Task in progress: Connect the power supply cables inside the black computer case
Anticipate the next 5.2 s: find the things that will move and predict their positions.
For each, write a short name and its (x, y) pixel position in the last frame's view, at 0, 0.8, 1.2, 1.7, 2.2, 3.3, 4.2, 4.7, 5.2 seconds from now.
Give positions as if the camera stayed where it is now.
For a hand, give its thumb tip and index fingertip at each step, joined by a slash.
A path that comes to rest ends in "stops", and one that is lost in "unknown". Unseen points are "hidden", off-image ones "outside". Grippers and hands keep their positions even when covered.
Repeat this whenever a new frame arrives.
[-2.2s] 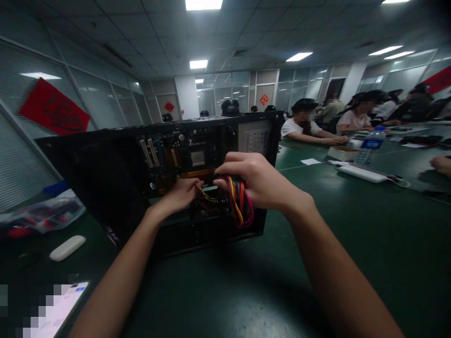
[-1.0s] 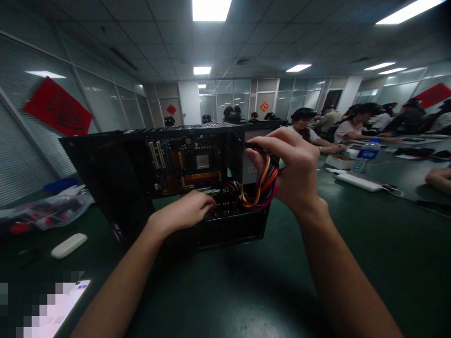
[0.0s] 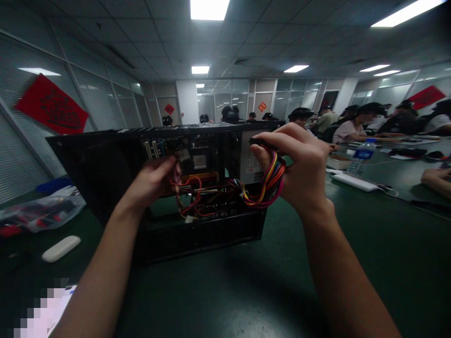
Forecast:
thin power cables with white connectors: (187, 199) (146, 207) (128, 222) (164, 160) (178, 197) (205, 190) (213, 201) (200, 186) (183, 184)
left hand: (178, 158)/(178, 171) (147, 172)/(143, 170) (148, 168)/(149, 164) (146, 157)/(154, 146) (149, 204)/(165, 197) (213, 190)/(214, 191) (201, 219)/(205, 224) (187, 164)/(195, 165) (164, 169)/(176, 172)
right hand: (253, 148)/(248, 144) (253, 149)/(248, 143) (253, 149)/(248, 143) (252, 150)/(248, 145) (253, 149)/(248, 146) (252, 149)/(247, 144) (251, 150)/(247, 146) (255, 149)/(250, 144) (262, 146)/(256, 142)

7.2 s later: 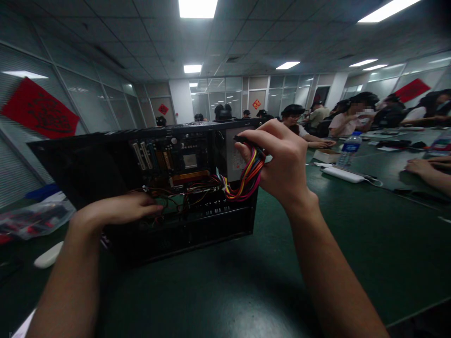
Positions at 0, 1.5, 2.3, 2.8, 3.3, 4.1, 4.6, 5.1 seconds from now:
thick multicolored power cable bundle: (251, 176) (190, 197) (189, 203) (191, 205) (193, 203) (190, 204) stops
left hand: (160, 205)/(157, 212) (177, 200)/(181, 203) (187, 191)/(187, 191) (187, 195)/(185, 188) (187, 194)/(190, 196) (186, 194)/(188, 194) stops
right hand: (238, 146)/(236, 141) (194, 180)/(182, 173) (199, 191)/(196, 192) (201, 198)/(198, 199) (199, 196)/(197, 194) (199, 200)/(196, 200) stops

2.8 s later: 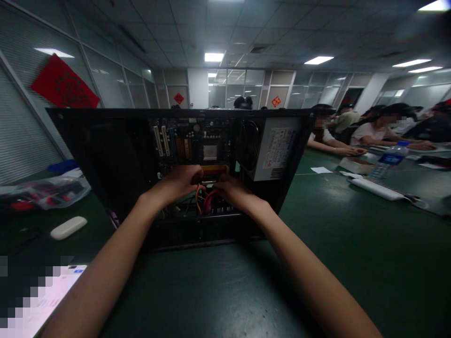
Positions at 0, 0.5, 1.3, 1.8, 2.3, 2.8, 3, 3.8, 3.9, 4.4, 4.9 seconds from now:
black computer case: (190, 176) (190, 176) (190, 176) (190, 176) (190, 176) (190, 176) (190, 176) (190, 176) (190, 176) (190, 176) (199, 187)
left hand: (203, 187)/(201, 179) (202, 186)/(205, 189) (200, 186)/(202, 185) (201, 185)/(200, 186) (201, 186)/(199, 187) (202, 187)/(200, 187) (202, 188)/(201, 186) (204, 185)/(204, 189) (204, 185)/(205, 189) (203, 184)/(204, 187) (182, 233)/(176, 224)
right hand: (216, 192)/(213, 192) (215, 189)/(211, 187) (214, 194)/(211, 193) (214, 195)/(210, 193) (216, 195)/(211, 194) (211, 186)/(210, 184) (212, 186)/(211, 184) (214, 184)/(212, 183) (214, 184)/(212, 182) (212, 185)/(211, 182) (220, 223)/(231, 210)

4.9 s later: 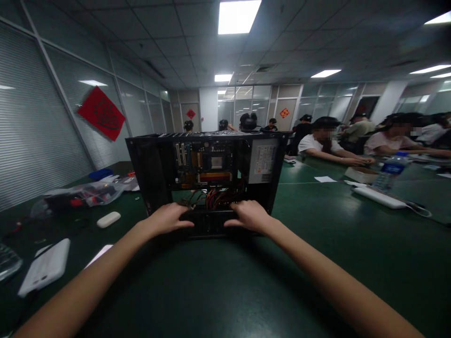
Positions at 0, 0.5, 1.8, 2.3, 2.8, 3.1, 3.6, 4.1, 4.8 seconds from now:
black computer case: (208, 184) (212, 184) (301, 179) (301, 180) (297, 180) (284, 179) (251, 185) (220, 188) (219, 185)
right hand: (224, 218)/(234, 209) (237, 215)/(247, 213) (299, 188)/(298, 191) (298, 185)/(303, 185) (307, 184)/(306, 192) (297, 191)/(297, 204) (249, 206)/(252, 216) (220, 214)/(224, 223) (238, 205)/(244, 213)

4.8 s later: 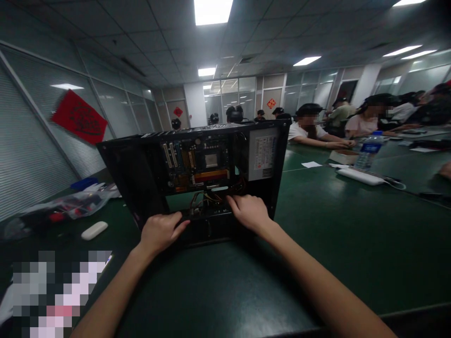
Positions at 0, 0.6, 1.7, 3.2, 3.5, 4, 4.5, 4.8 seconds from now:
thick multicolored power cable bundle: (217, 198) (216, 203) (226, 227) (219, 238) stops
thin power cables with white connectors: (197, 203) (197, 203) (208, 201) (190, 189) (187, 189) (182, 195) (186, 195) (177, 195)
left hand: (187, 222)/(177, 225) (187, 220)/(181, 223) (205, 201)/(203, 205) (183, 190)/(188, 186) (181, 196)/(187, 197) (198, 189)/(202, 193) (203, 183)/(209, 186) (191, 168)/(189, 177)
right hand: (226, 201)/(233, 208) (222, 209)/(222, 215) (227, 208)/(227, 214) (187, 214)/(184, 210) (185, 203)/(184, 206) (199, 178)/(195, 182) (202, 168)/(200, 170) (199, 169)/(198, 169)

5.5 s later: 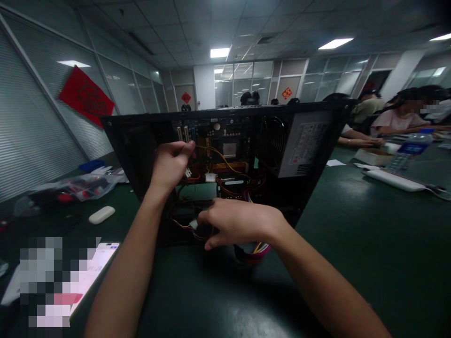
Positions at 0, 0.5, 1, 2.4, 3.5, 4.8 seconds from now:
thin power cables with white connectors: (197, 190) (197, 194) (212, 174) (204, 179) (210, 177) (205, 188)
left hand: (195, 143)/(194, 159) (194, 144)/(194, 158) (199, 147)/(197, 162) (198, 147)/(189, 153) (205, 159)/(200, 165) (203, 172)/(192, 151)
right hand: (207, 251)/(205, 229) (234, 285)/(242, 262) (219, 171)/(235, 190) (217, 156)/(223, 171) (203, 156)/(199, 166) (211, 198)/(214, 200)

